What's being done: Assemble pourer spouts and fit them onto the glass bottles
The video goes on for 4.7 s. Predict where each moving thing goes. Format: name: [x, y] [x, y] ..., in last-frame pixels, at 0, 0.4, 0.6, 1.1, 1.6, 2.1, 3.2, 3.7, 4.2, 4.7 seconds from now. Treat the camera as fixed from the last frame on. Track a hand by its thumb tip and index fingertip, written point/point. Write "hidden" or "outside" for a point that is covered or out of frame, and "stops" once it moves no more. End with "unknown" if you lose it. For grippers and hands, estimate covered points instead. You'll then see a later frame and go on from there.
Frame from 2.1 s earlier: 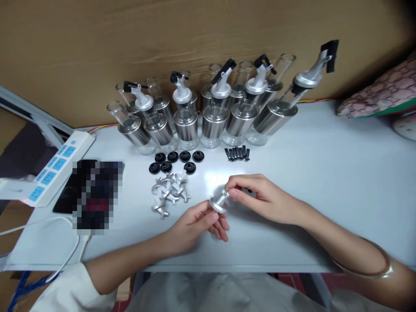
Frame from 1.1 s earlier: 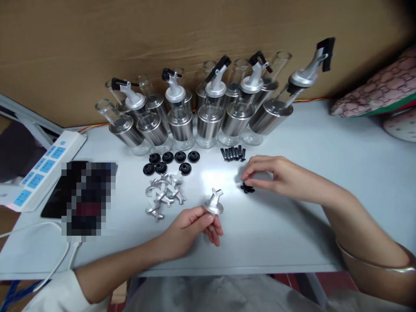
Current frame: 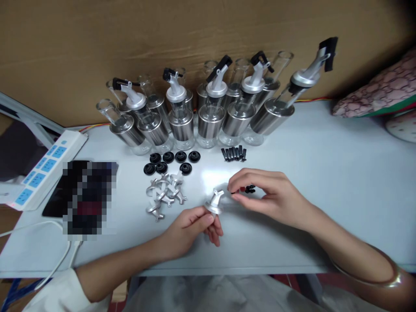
silver pourer spout body: [214, 204] [216, 205] [216, 206] [218, 208] [217, 210] [218, 213] [226, 200] [226, 197] [224, 189] [221, 195]
small black spout cap: [233, 192] [227, 191] [228, 193] [229, 198] [229, 200] [231, 202] hidden hidden hidden hidden
black ribbed stopper: [161, 168] [161, 168] [161, 168] [161, 168] [161, 168] [161, 168] [161, 168] [161, 168] [158, 162] [198, 198]
left hand: [219, 215]/[219, 230] [218, 215]/[219, 234] [218, 215]/[219, 235] [220, 218]/[217, 239] [219, 219]/[217, 240] [220, 222]/[219, 240] [158, 167]/[160, 167] [158, 167]/[160, 167] [151, 166]/[153, 168] [191, 193]/[185, 199]
right hand: [235, 196]/[233, 197] [228, 193]/[224, 193] [228, 195]/[226, 195] [229, 202]/[229, 200] [230, 199]/[225, 200] [230, 199]/[216, 205] [238, 194]/[233, 195] [237, 191]/[233, 192] [235, 187]/[232, 185] [230, 198]/[231, 193]

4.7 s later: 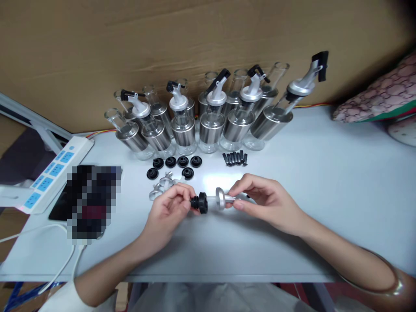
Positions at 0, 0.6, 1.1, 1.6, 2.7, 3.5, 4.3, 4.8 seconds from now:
silver pourer spout body: [222, 199] [219, 208] [219, 211] [222, 214] [223, 222] [218, 220] [216, 211] [215, 213]
black ribbed stopper: [200, 203] [203, 207] [206, 210] [210, 213] [212, 222] [217, 229] [215, 219] [215, 221]
left hand: [193, 198]/[187, 203] [198, 203]/[192, 211] [199, 207]/[195, 212] [201, 213]/[200, 209] [205, 220]/[218, 218] [213, 233]/[211, 218] [215, 224]/[211, 213] [214, 224]/[208, 219]
right hand: [232, 202]/[232, 198] [230, 218]/[227, 211] [230, 223]/[228, 215] [231, 225]/[232, 215] [228, 231]/[232, 224] [221, 217]/[219, 221] [218, 223]/[213, 210] [219, 224]/[212, 214]

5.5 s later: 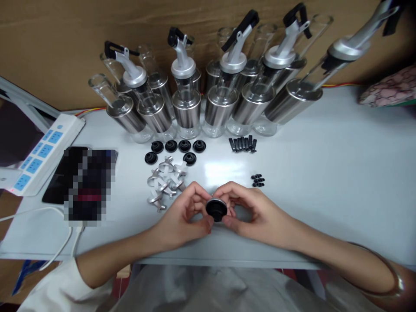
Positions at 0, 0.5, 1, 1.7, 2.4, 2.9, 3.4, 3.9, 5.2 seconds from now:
silver pourer spout body: [216, 201] [218, 206] [218, 210] [219, 199] [218, 202] [219, 208] [218, 203] [207, 200] [206, 205]
small black spout cap: hidden hidden hidden hidden [215, 185] [214, 190] [219, 185] [214, 184] [218, 194]
black ribbed stopper: [216, 210] [218, 216] [218, 218] [219, 208] [216, 214] [215, 220] [210, 211] [199, 205] [196, 206]
black spout lever: [254, 145] [254, 145] [254, 145] [254, 145] [254, 145] [254, 145] [254, 146] [270, 150] [224, 203]
left hand: [218, 221]/[207, 205] [216, 231]/[209, 212] unknown
right hand: [223, 217]/[215, 201] [230, 228]/[218, 215] [232, 229]/[223, 222] [228, 218]/[224, 209] [222, 216]/[231, 219] [227, 216]/[227, 219] [259, 152]/[257, 150] [270, 159]/[272, 160] [228, 199]/[225, 198]

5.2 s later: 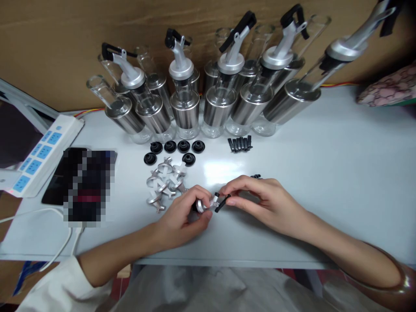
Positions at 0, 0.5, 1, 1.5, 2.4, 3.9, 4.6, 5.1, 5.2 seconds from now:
silver pourer spout body: [205, 205] [206, 208] [206, 210] [205, 214] [204, 221] [205, 212] [202, 210] [204, 213] [205, 213]
small black spout cap: [217, 194] [219, 198] [217, 200] [218, 204] [220, 210] [218, 200] [215, 199] [218, 202] [218, 202]
black ribbed stopper: [195, 207] [196, 207] [197, 213] [196, 216] [195, 224] [196, 215] stops
black spout lever: [222, 204] [220, 208] [217, 209] [219, 210] [221, 217] [216, 212] [218, 210] [220, 212] [220, 213]
left hand: [209, 212]/[208, 210] [218, 222]/[210, 206] [217, 221]/[213, 207] [215, 222]/[212, 214] [215, 229]/[210, 223] [220, 229]/[215, 209] [215, 220]/[212, 208] [222, 231]/[216, 210] [222, 232]/[217, 210]
right hand: [227, 199]/[224, 199] [226, 202]/[219, 200] [224, 205]/[220, 205] [223, 213]/[217, 211] [225, 221]/[217, 216] [225, 212]/[221, 206] [224, 209]/[223, 207] stops

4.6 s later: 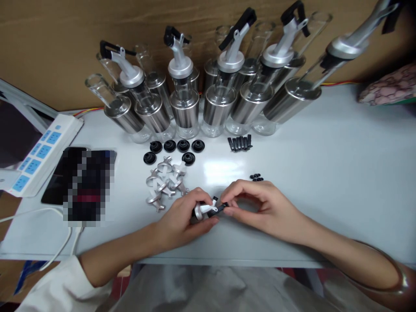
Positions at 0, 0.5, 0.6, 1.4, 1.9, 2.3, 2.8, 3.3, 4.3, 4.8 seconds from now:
silver pourer spout body: [202, 210] [204, 213] [204, 213] [206, 217] [206, 216] [205, 217] [207, 221] [206, 220] [209, 226] [213, 211]
small black spout cap: [215, 198] [217, 201] [217, 201] [220, 206] [220, 204] [220, 206] hidden hidden hidden hidden
black ribbed stopper: [194, 213] [195, 216] [195, 216] [197, 221] [198, 219] [197, 219] [198, 224] [197, 224] [199, 229] [202, 209]
black spout lever: [218, 210] [219, 212] [219, 213] [220, 217] [221, 217] [221, 217] [222, 224] [218, 222] [224, 227] [228, 219]
left hand: [215, 219]/[212, 207] [221, 230]/[216, 209] [222, 232]/[216, 210] [223, 237]/[219, 213] [224, 237]/[215, 212] [224, 237]/[212, 213] [225, 245]/[209, 218] [224, 246]/[205, 219] [220, 240]/[215, 223] [219, 232]/[216, 196]
right hand: [224, 208]/[223, 206] [223, 208]/[223, 206] [223, 208]/[222, 206] [223, 211]/[222, 207] [222, 210]/[216, 205] [223, 218]/[221, 209] [223, 224]/[226, 216] [217, 224]/[225, 214] [225, 235]/[221, 223] [228, 220]/[227, 211]

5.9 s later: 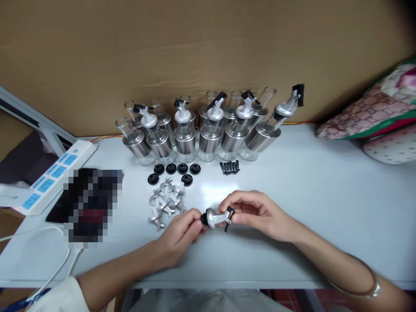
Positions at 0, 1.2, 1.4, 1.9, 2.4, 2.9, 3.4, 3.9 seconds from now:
silver pourer spout body: [214, 218] [233, 208] [246, 192] [246, 194] [246, 188] [264, 179] [253, 172] [244, 174]
black ribbed stopper: [205, 218] [221, 210] [233, 194] [233, 195] [236, 193] [250, 183] [243, 184] [236, 183]
black spout lever: [229, 219] [248, 207] [263, 191] [262, 192] [261, 181] [284, 171] [272, 146] [259, 154]
glass bottle with steel sleeve: [137, 144] [137, 144] [137, 144] [134, 146] [161, 202] [209, 219] [213, 221] [215, 218]
left hand: [200, 220]/[199, 234] [201, 201]/[200, 210] [134, 114]/[125, 103] [127, 136]/[121, 130] [180, 200]/[172, 175] [235, 211]/[227, 194] [232, 215]/[241, 185] [233, 218]/[252, 165]
right hand: [229, 219]/[223, 215] [222, 219]/[222, 201] [233, 202]/[233, 187] [235, 201]/[235, 185] [240, 197]/[239, 182] [260, 189]/[254, 175] [252, 191]/[250, 173] [245, 190]/[243, 170]

